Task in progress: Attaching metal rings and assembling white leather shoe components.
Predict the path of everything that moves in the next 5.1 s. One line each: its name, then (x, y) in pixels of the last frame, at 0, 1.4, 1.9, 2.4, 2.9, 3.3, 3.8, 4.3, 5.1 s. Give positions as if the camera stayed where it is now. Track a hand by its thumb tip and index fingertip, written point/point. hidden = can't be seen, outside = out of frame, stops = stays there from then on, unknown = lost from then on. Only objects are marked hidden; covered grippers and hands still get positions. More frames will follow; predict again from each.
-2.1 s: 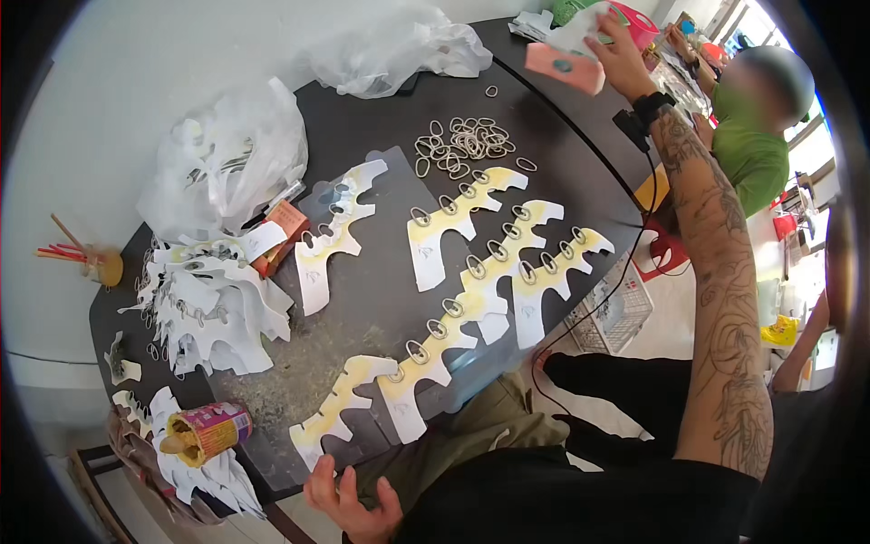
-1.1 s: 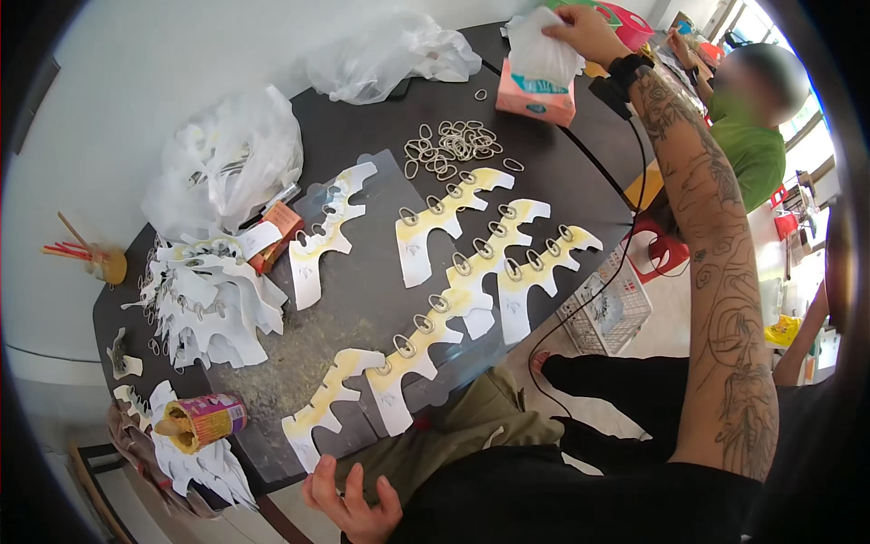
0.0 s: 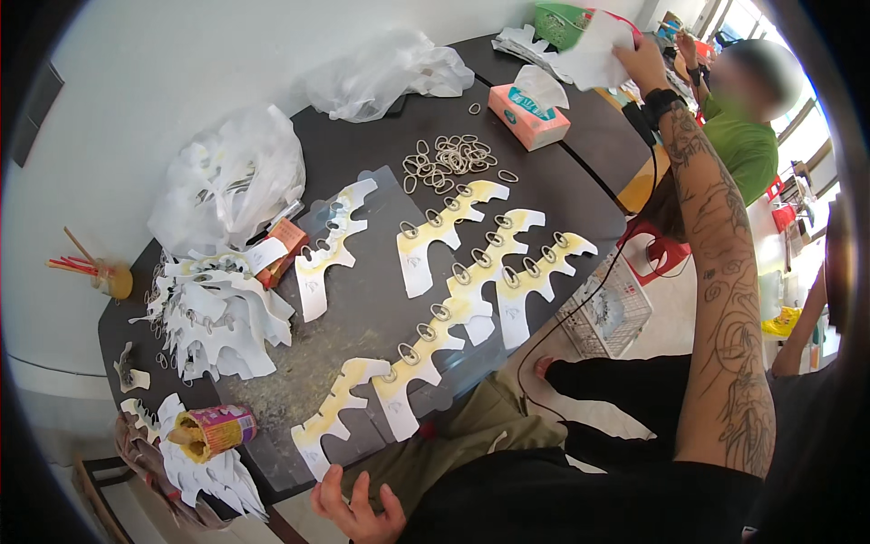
pink tissue pack: (527, 116) (529, 77) (530, 99) (546, 93) (530, 90) (523, 91) (554, 123) stops
white paper tissues: (595, 54) (540, 38) (549, 47) (560, 45) (548, 34) (537, 31) (546, 39) (558, 22) (424, 477)
left hand: (385, 485)/(365, 473) (379, 489)/(360, 477) (376, 494)/(355, 483) (382, 494)/(363, 483) (386, 502)/(370, 493) (388, 506)/(374, 498) (393, 521)/(387, 517) (395, 523)/(385, 517) outside/(416, 443)
right hand: (612, 46)/(615, 41) (547, 26)/(557, 23) (548, 28)/(560, 26) (560, 18)/(571, 17) (559, 3)/(569, 2) outside (573, 13)/(582, 12) outside (477, 444)/(459, 416)

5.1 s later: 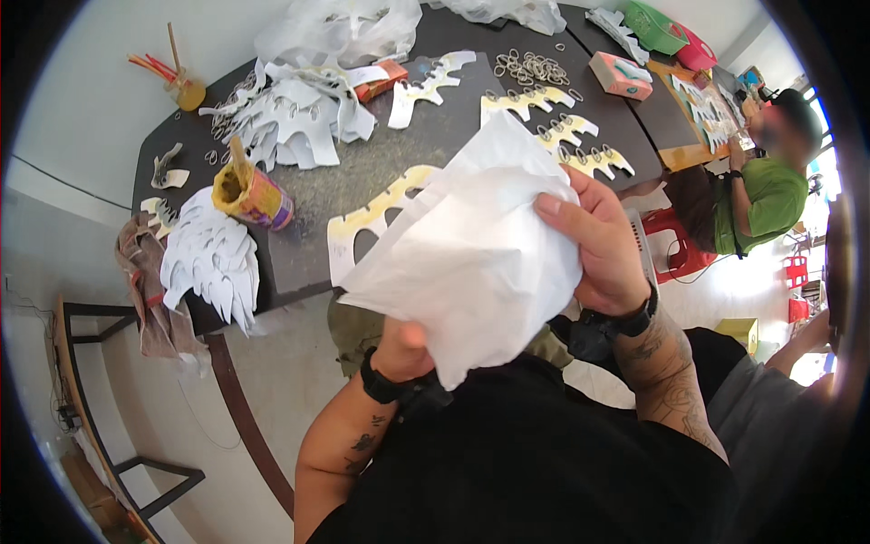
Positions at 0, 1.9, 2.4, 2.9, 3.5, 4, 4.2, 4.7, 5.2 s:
white paper tissues: (469, 252) (416, 298) (422, 336) (447, 369) (587, 466) (398, 285) (383, 285) (439, 299) (322, 393)
left hand: (409, 338)/(454, 255) (382, 347)/(457, 316) (331, 335)/(409, 317) (305, 364)/(372, 340) (258, 371)/(323, 342) (412, 357)/(339, 257) (386, 341)/(322, 257) (323, 407)/(332, 381) (282, 416)/(270, 399)
right hand: (538, 197)/(523, 182) (491, 496)/(545, 455) (444, 493)/(459, 489) (486, 509)/(492, 521) outside (426, 346)/(403, 279) (427, 328)/(394, 278) (495, 419)/(456, 388) (408, 437)/(379, 412)

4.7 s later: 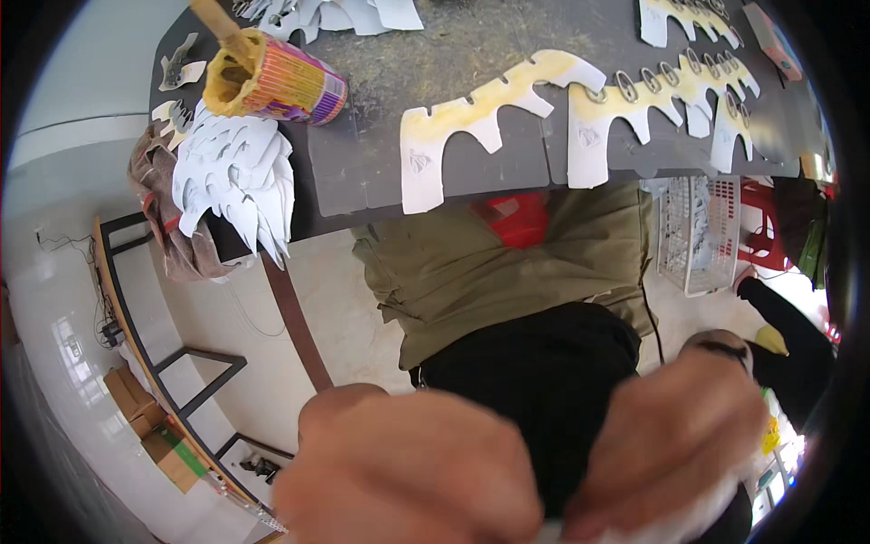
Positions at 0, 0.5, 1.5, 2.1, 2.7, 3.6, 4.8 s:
white paper tissues: (666, 525) (379, 500) outside (469, 390) outside (379, 220) hidden
left hand: outside (317, 494)/(296, 468) outside (441, 377)/(456, 373) outside (392, 251)/(392, 245) (466, 282)/(452, 288)
right hand: (597, 506)/(575, 479) (491, 528)/(461, 502) (638, 283)/(636, 291) (621, 288)/(636, 299) (605, 292)/(616, 289) (606, 268)/(604, 262) (796, 166)/(801, 158)

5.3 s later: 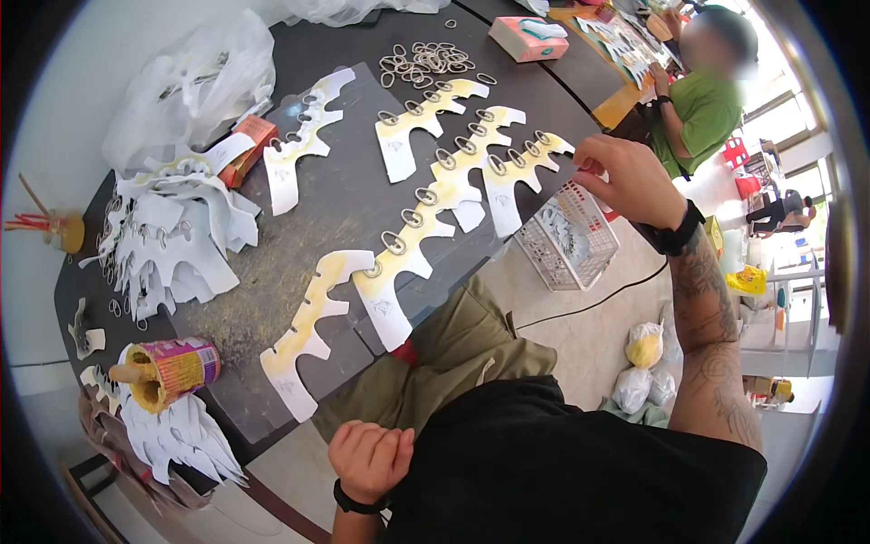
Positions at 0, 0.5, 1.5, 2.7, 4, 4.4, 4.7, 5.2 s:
oval metal ring: hidden hidden hidden hidden hidden (291, 318) (296, 321) (308, 308)
left hand: (407, 430)/(397, 438) (372, 422)/(361, 411) (400, 430)/(383, 417) (400, 450)/(382, 444) (383, 436)/(365, 428) (400, 404)/(361, 380) (403, 399)/(358, 371) (400, 400)/(358, 372)
right hand: (580, 180)/(587, 167) (584, 123)/(583, 115) (449, 56)/(451, 56) (351, 128)/(345, 126) (359, 155)/(349, 151) (286, 322)/(275, 318) (283, 322)/(276, 319) (302, 306)/(291, 293)

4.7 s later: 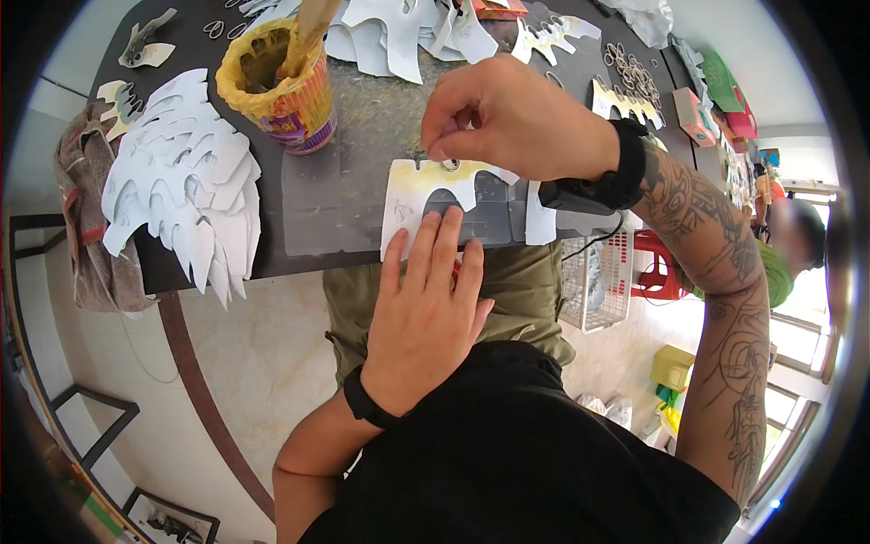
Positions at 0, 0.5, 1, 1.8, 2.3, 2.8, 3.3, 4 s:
oval metal ring: (449, 159) (454, 160) (421, 162) stops
oval metal ring: (553, 79) (553, 79) (553, 79) (553, 79) (553, 79) (553, 79) (553, 79) (481, 148)
left hand: (481, 304)/(472, 247) (474, 304)/(467, 249) (472, 303)/(471, 248) (462, 301)/(467, 248) (453, 300)/(466, 251) stops
right hand: (448, 149)/(442, 141) (460, 153)/(458, 134) (428, 142)/(426, 135) (487, 189)/(437, 169) (570, 81)/(567, 75) (567, 83)/(571, 80) (571, 81)/(570, 76) (495, 130)/(492, 124)

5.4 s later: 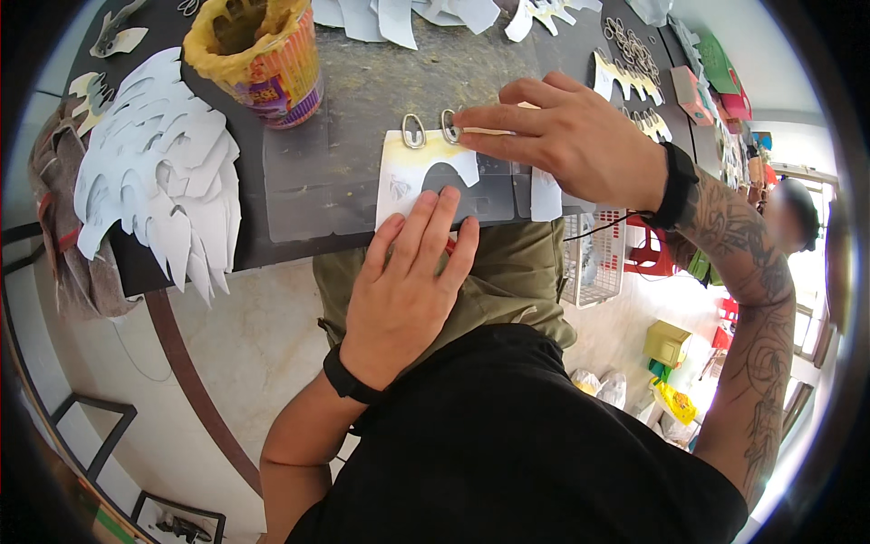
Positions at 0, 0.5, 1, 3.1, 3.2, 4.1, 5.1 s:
oval metal ring: hidden hidden hidden (555, 71) (553, 73) (480, 112) (479, 112)
right hand: (522, 153)/(475, 132) (529, 149)/(473, 128) outside (566, 77)/(558, 76) (565, 77)/(556, 75) (509, 106)/(493, 85) (547, 151)/(506, 120)

